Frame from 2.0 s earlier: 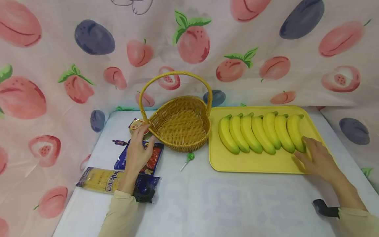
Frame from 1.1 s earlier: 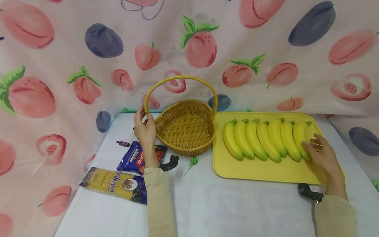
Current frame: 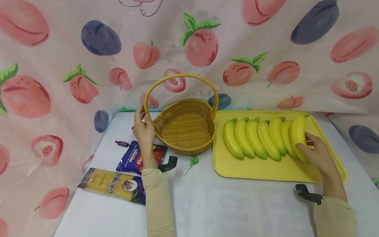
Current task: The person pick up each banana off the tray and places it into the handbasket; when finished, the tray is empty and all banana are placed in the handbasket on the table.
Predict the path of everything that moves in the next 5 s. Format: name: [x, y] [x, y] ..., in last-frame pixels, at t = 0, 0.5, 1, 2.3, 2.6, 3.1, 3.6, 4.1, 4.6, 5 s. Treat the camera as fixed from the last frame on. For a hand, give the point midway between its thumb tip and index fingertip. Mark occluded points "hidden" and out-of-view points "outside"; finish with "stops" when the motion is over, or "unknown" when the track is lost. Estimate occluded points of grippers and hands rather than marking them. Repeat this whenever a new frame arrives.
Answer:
yellow banana: [298, 136] [272, 136] [247, 136] [202, 130] [196, 128] [183, 126] [173, 130] [169, 132] [169, 132] [171, 135]
right hand: [301, 137] [277, 138] [252, 142] [205, 134] [198, 130] [185, 127] [175, 136] [172, 140] [173, 136] [180, 133]

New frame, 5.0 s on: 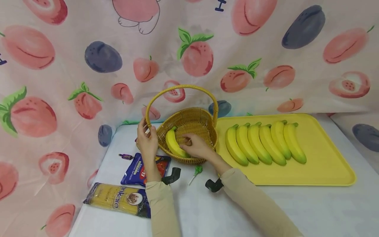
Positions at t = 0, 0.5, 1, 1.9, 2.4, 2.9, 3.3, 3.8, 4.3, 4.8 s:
yellow banana: [291, 142] [291, 142] [291, 142] [291, 142] [291, 142] [291, 142] [286, 140] [286, 138] [275, 135] [266, 135]
right hand: [182, 141] [192, 140] [208, 141] [250, 133] [273, 132] [294, 136] [294, 141] [294, 139] [283, 137] [275, 136]

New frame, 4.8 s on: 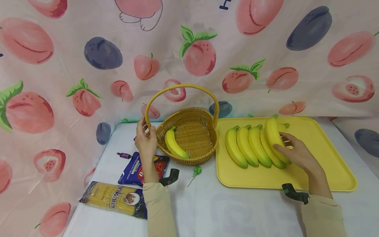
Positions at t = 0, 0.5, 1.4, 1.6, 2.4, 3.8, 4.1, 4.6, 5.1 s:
yellow banana: [274, 138] [259, 139] [235, 143] [230, 144] [207, 143] [183, 133] [181, 135] [180, 138] [180, 138]
right hand: [276, 138] [264, 141] [242, 149] [238, 151] [213, 150] [185, 137] [184, 141] stops

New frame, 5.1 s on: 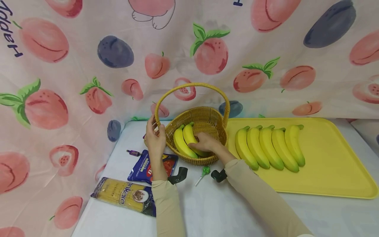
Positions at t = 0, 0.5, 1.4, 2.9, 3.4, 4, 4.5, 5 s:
yellow banana: [293, 144] [293, 144] [293, 144] [292, 140] [292, 140] [284, 136] [266, 136] [243, 144]
right hand: [191, 143] [199, 137] [243, 135] [296, 141] [296, 139] [289, 137] [271, 139] [250, 148]

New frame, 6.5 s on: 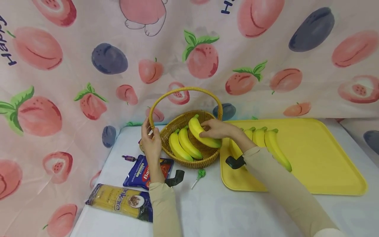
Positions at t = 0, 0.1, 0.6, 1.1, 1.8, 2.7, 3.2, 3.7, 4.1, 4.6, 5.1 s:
right hand: [201, 129] [199, 130] [195, 130] [197, 138] [195, 135] [204, 130] [223, 133] [247, 134] [265, 133] [275, 138] [273, 142]

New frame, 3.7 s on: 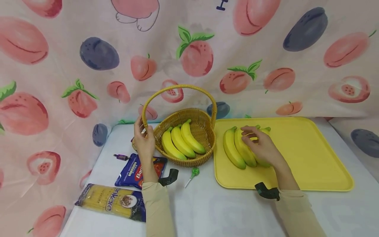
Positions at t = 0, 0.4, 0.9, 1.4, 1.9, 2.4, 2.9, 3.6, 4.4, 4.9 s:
yellow banana: [264, 133] [264, 133] [264, 133] [269, 146] [266, 145] [267, 142] [256, 143] [238, 143] [220, 145] [207, 146]
right hand: [241, 133] [258, 132] [268, 136] [266, 141] [266, 139] [263, 135] [253, 136] [237, 140] [220, 146] [205, 142]

